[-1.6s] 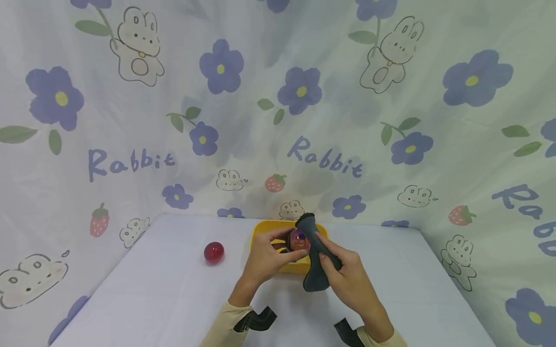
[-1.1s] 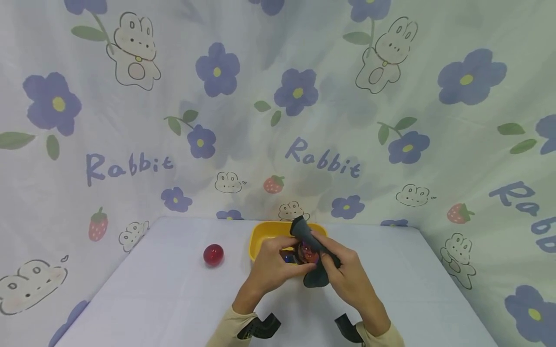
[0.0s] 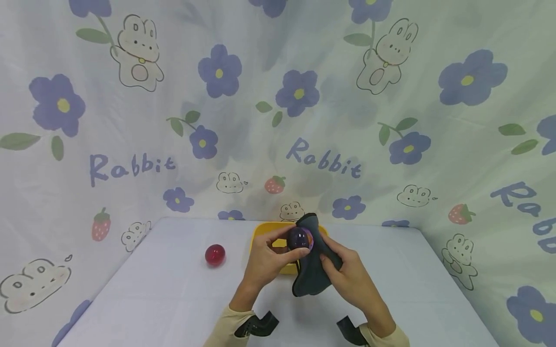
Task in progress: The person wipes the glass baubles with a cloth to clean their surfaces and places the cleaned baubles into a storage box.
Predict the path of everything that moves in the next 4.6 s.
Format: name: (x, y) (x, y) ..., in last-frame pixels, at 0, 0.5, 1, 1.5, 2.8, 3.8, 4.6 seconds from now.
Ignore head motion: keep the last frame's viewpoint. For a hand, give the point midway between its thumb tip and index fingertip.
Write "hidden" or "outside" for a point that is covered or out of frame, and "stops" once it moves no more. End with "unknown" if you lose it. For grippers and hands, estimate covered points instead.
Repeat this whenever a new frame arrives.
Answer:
purple glass bauble: (300, 240) (302, 243) (304, 253) (308, 256) (300, 244) (303, 251) (294, 241)
left hand: (293, 239) (295, 245) (301, 258) (304, 257) (295, 244) (296, 251) (288, 239)

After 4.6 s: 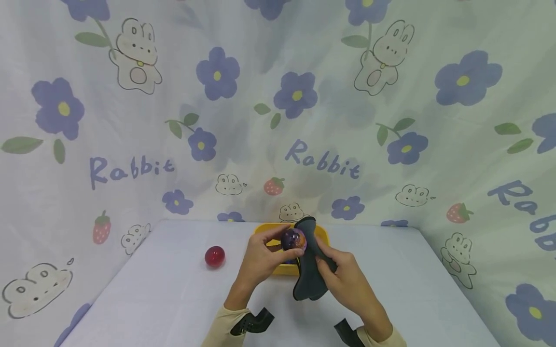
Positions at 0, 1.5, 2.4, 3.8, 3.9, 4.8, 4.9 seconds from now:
purple glass bauble: (294, 241) (301, 253) (293, 241) (302, 255) (301, 251) (292, 238) (292, 239)
left hand: (288, 239) (298, 255) (289, 241) (295, 254) (294, 251) (288, 239) (289, 241)

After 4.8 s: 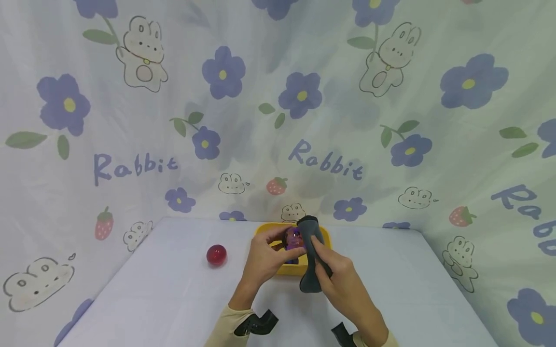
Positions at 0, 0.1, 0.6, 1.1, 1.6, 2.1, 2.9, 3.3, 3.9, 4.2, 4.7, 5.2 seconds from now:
purple glass bauble: (295, 238) (295, 239) (303, 252) (302, 248) (297, 238) (296, 239) (306, 255) (307, 252) (295, 238) (297, 241) (304, 253) (304, 250)
dark gray cleaning cloth: (312, 255) (312, 255) (314, 257) (316, 264) (311, 261) (312, 258) (320, 263) (318, 266) (311, 259) (312, 256) (313, 254) (317, 266)
left hand: (291, 239) (292, 241) (298, 254) (296, 249) (292, 237) (291, 239) (303, 257) (302, 252) (289, 237) (291, 242) (300, 259) (299, 253)

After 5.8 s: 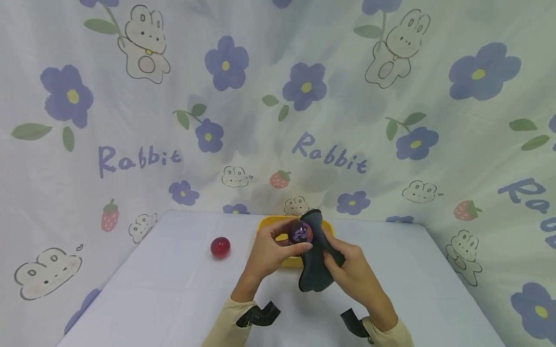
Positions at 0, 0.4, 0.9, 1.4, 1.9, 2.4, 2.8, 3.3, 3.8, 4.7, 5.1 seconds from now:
purple glass bauble: (301, 233) (302, 235) (308, 245) (308, 243) (302, 232) (300, 232) (307, 241) (311, 245) (308, 238) (306, 235) (312, 242)
left hand: (297, 233) (299, 236) (306, 249) (302, 244) (296, 232) (295, 231) (304, 243) (307, 245) (301, 236) (300, 236) (307, 244)

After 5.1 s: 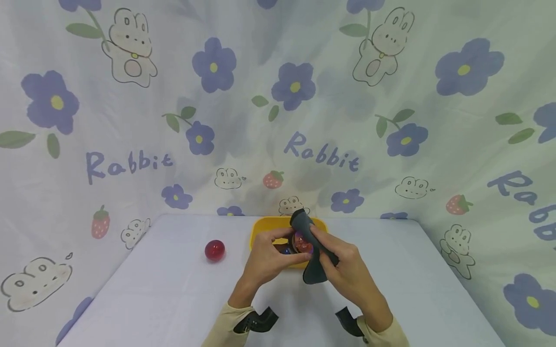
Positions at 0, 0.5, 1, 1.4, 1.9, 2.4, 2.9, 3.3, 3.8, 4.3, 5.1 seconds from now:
purple glass bauble: (303, 242) (304, 244) (298, 238) (292, 232) (294, 232) (301, 244) (303, 247) (301, 245) (296, 240) (287, 232) (281, 236)
dark gray cleaning cloth: (315, 248) (318, 254) (314, 253) (310, 252) (313, 248) (312, 246) (319, 256) (315, 259) (311, 260) (312, 259) (317, 256)
left hand: (299, 244) (298, 244) (291, 236) (286, 230) (289, 232) (298, 246) (301, 251) (296, 247) (291, 240) (280, 234) (274, 236)

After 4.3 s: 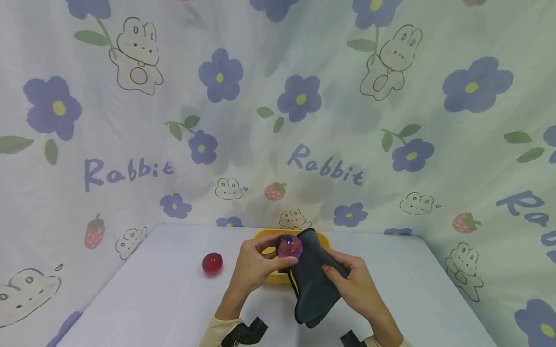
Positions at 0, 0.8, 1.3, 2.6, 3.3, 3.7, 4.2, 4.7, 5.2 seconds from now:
purple glass bauble: (289, 248) (282, 251) (278, 254) (277, 271) stops
dark gray cleaning cloth: (314, 278) (320, 274) (319, 275) (318, 277) (316, 275) (318, 275) (322, 274) (324, 272) (326, 271)
left hand: (282, 249) (275, 251) (272, 254) (275, 273) (276, 276) (277, 272) (237, 239) (206, 255) (204, 264)
right hand: (312, 259) (319, 255) (318, 255) (315, 258) (315, 259) (317, 257) (319, 254) (323, 254) (325, 252)

